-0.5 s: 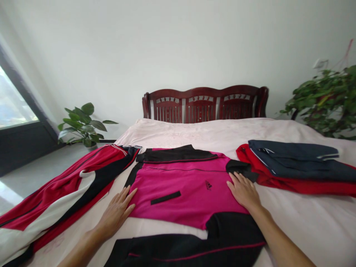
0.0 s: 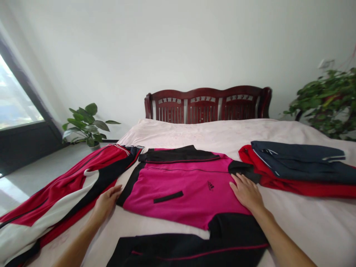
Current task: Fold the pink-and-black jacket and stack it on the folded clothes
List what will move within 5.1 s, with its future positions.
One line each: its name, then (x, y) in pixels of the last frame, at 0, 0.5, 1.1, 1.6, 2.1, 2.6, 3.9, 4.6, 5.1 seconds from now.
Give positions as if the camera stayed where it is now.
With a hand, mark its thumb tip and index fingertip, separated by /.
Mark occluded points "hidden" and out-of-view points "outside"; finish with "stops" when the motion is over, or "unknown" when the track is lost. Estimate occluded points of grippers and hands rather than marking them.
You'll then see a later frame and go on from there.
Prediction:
pink-and-black jacket: (186, 188) (186, 188) (186, 188) (186, 188) (188, 189) (188, 189) (185, 175) stops
left hand: (121, 191)/(123, 185) (135, 181)/(134, 182) (122, 191)/(121, 194) (139, 197)/(146, 187) (123, 208)/(130, 192) (129, 200)/(136, 193) (137, 174)/(136, 177) (135, 171)/(134, 169) (147, 184)/(152, 175)
right hand: (231, 182)/(232, 175) (232, 182)/(232, 175) (233, 182)/(233, 175) (233, 182)/(232, 175) (255, 214)/(236, 199) (261, 230)/(242, 220) (238, 176)/(235, 175) (237, 179)/(235, 175) (225, 180)/(219, 177)

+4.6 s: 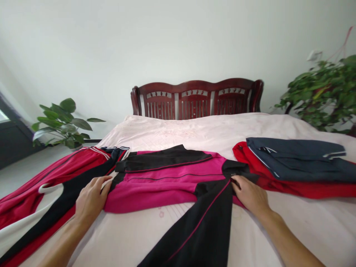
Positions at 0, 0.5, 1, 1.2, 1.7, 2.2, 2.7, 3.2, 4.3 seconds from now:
left hand: (112, 181)/(112, 178) (129, 195)/(135, 184) (145, 195)/(153, 189) (166, 195)/(175, 186) (170, 205)/(174, 196) (166, 216)/(177, 197) (160, 214)/(165, 195) (171, 220)/(170, 219) (135, 106)/(131, 98)
right hand: (233, 182)/(231, 177) (220, 186)/(214, 182) (216, 165)/(214, 165) (220, 163)/(217, 164) (229, 171)/(227, 175) (228, 174)/(223, 167) (194, 188)/(192, 178) (241, 169)/(232, 169) (210, 193)/(202, 194)

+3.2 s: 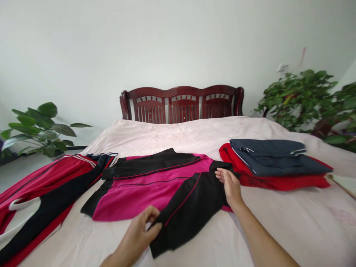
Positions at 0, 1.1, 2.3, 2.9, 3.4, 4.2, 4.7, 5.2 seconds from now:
left hand: (160, 224)/(159, 223) (122, 113)/(117, 105) (93, 199)/(95, 198) (105, 227)/(112, 211) (104, 229)/(107, 224) (112, 190)/(107, 193) (125, 194)/(128, 192) (126, 178)/(124, 182)
right hand: (225, 169)/(218, 169) (197, 193)/(190, 195) (192, 200)/(191, 194) (204, 197)/(197, 185) (208, 197)/(201, 194) (222, 197)/(208, 186) (187, 196)/(182, 186) (193, 203)/(190, 203)

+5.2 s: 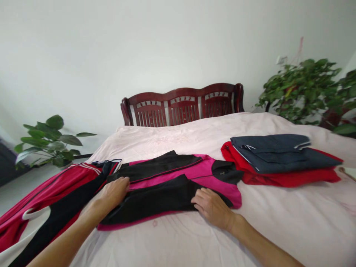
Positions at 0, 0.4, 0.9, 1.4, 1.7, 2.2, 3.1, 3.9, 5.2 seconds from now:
left hand: (128, 184)/(128, 188) (184, 177)/(181, 176) (182, 180)/(183, 182) (182, 170)/(181, 172) (173, 175)/(173, 172) (154, 192)/(156, 183) (106, 186)/(104, 189) (103, 200)/(95, 207) (103, 202)/(103, 202)
right hand: (196, 205)/(193, 206) (209, 210)/(202, 203) (212, 204)/(210, 205) (217, 201)/(217, 205) (233, 204)/(221, 200) (231, 197)/(221, 195) (227, 196)/(216, 192) (227, 196)/(216, 192) (228, 194)/(217, 189)

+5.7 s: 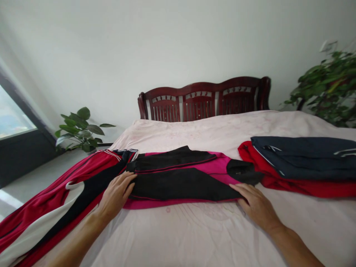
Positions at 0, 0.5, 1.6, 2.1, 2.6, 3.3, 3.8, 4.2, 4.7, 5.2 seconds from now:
pink-and-black jacket: (181, 178) (183, 178) (183, 179) (179, 181) (180, 187) (183, 195) stops
left hand: (133, 184)/(136, 175) (143, 195)/(146, 185) (135, 187)/(138, 177) (125, 204)/(135, 188) (117, 208)/(125, 203) (128, 191)/(126, 190) (149, 203)/(153, 204) (159, 200)/(154, 182) (157, 198)/(149, 185) (161, 200)/(160, 191)
right hand: (243, 196)/(230, 185) (246, 202)/(230, 185) (217, 178)/(214, 170) (249, 209)/(225, 194) (255, 215)/(230, 205) (179, 195)/(174, 184) (156, 217)/(153, 191) (160, 200)/(161, 175) (159, 210)/(157, 176) (157, 219)/(151, 175)

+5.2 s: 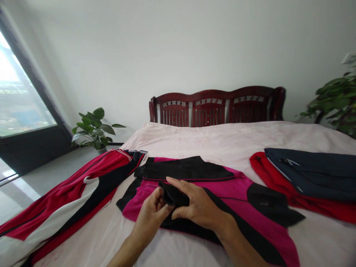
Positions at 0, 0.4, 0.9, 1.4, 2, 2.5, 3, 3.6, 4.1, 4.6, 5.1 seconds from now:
left hand: (176, 203)/(173, 194) (170, 201)/(166, 200) (170, 201)/(162, 203) (168, 197)/(166, 190) (162, 190)/(165, 184) (170, 199)/(166, 188) (167, 196)/(160, 195) (168, 194)/(169, 190) (139, 178)/(138, 177) unknown
right hand: (172, 221)/(167, 178) (180, 193)/(176, 184) (179, 202)/(178, 198) (181, 189)/(179, 188) (172, 192)/(172, 190) (175, 187)/(174, 189) (175, 186)/(172, 189) (174, 187)/(173, 188) (178, 186)/(175, 177) (173, 206)/(171, 192) (183, 205)/(183, 191)

